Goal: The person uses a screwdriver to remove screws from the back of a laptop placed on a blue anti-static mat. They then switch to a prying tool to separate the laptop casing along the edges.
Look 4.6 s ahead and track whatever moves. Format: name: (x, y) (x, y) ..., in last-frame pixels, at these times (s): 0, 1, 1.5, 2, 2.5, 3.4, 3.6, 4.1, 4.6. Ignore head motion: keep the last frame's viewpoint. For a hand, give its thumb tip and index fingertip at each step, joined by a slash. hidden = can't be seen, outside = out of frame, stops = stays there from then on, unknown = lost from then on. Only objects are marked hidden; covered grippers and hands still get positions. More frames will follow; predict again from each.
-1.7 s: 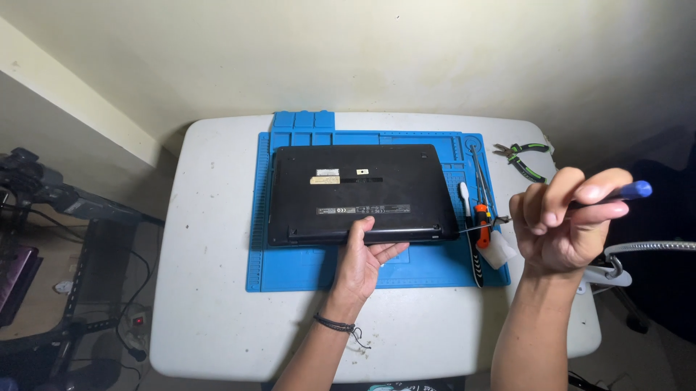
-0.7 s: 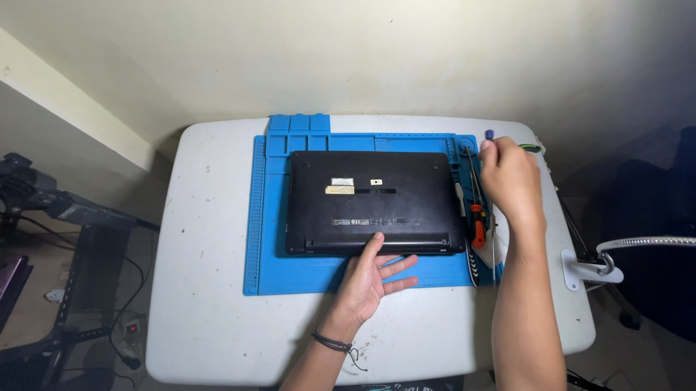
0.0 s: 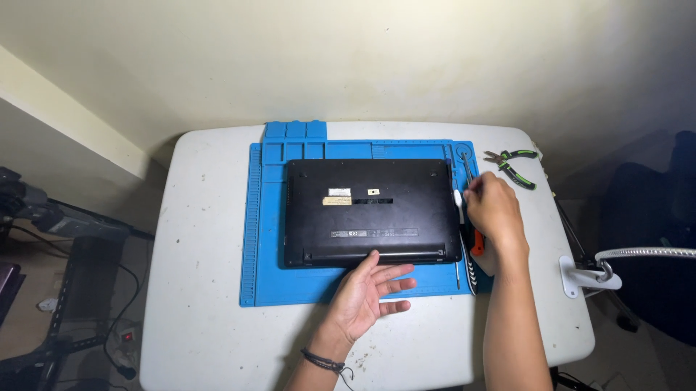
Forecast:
orange and black screwdriver: (476, 239) (482, 214) (504, 262) (497, 266) (498, 268) (488, 272) (473, 272) (492, 267) (491, 271)
left hand: (376, 250)/(405, 267) (381, 261)/(401, 273) (387, 261)/(379, 225) (385, 262)/(382, 235) (385, 262)/(382, 236) stops
right hand: (471, 192)/(471, 191) (479, 215)/(500, 201) (519, 259)/(537, 250) (509, 265)/(528, 258) (504, 276)/(512, 269) (491, 275)/(499, 275) (489, 288)/(474, 281) (496, 271)/(502, 265) (493, 275)/(496, 267)

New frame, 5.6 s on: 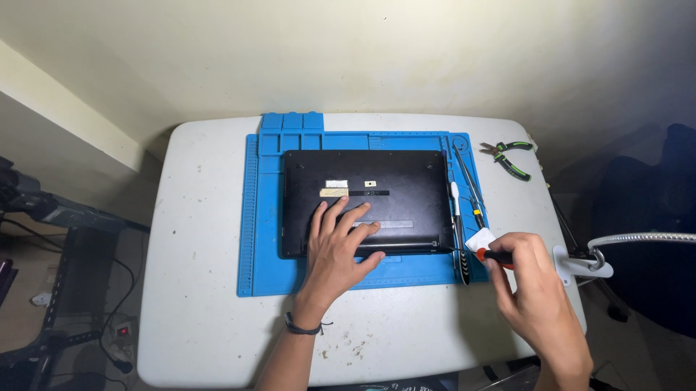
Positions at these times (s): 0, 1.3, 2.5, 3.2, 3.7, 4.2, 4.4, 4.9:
right hand: (492, 264)/(492, 251) (489, 249)/(492, 226) (492, 266)/(493, 254) (497, 266)/(491, 243) (490, 267)/(486, 255) (497, 269)/(505, 255) (497, 264)/(493, 259) (483, 257)/(496, 242)

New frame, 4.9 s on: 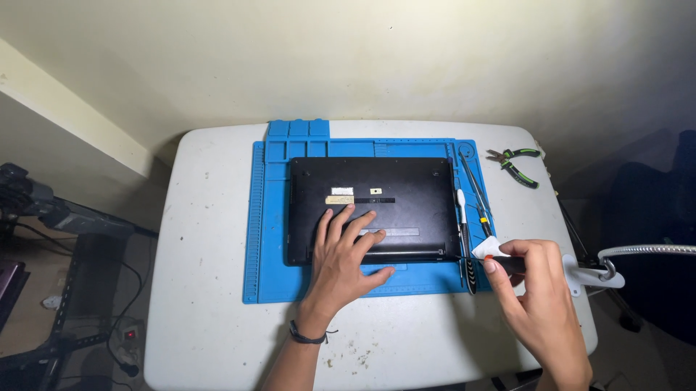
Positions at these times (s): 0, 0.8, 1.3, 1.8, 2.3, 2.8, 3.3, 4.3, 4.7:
right hand: (491, 268)/(503, 253) (503, 278)/(496, 266) (509, 267)/(516, 246) (487, 266)/(493, 256) (505, 261)/(517, 251) (505, 268)/(502, 249) (495, 263)/(497, 257) (504, 261)/(512, 260) (500, 260)/(501, 257)

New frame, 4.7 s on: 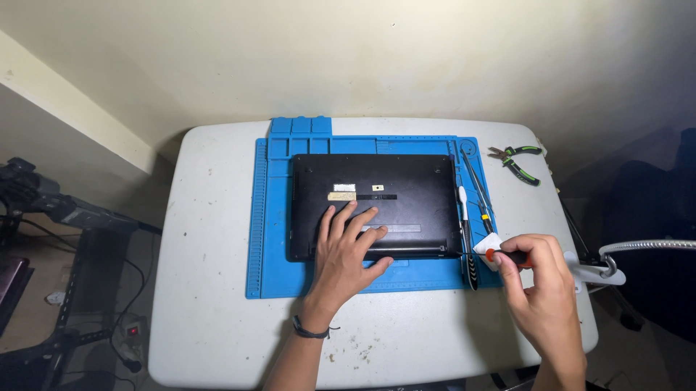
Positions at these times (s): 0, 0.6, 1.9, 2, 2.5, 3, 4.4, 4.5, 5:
left hand: (391, 257)/(384, 234) (396, 265)/(385, 234) (398, 304)/(389, 232) (398, 304)/(387, 232) (408, 285)/(390, 229) (403, 276)/(389, 230) (398, 311)/(389, 232) stops
right hand: (501, 255)/(502, 253) (503, 265)/(507, 252) (495, 269)/(498, 260) (497, 259)/(507, 251) (496, 259)/(515, 253) (509, 255)/(511, 258) (502, 263)/(501, 250) (503, 251)/(512, 245) (497, 252)/(509, 237)

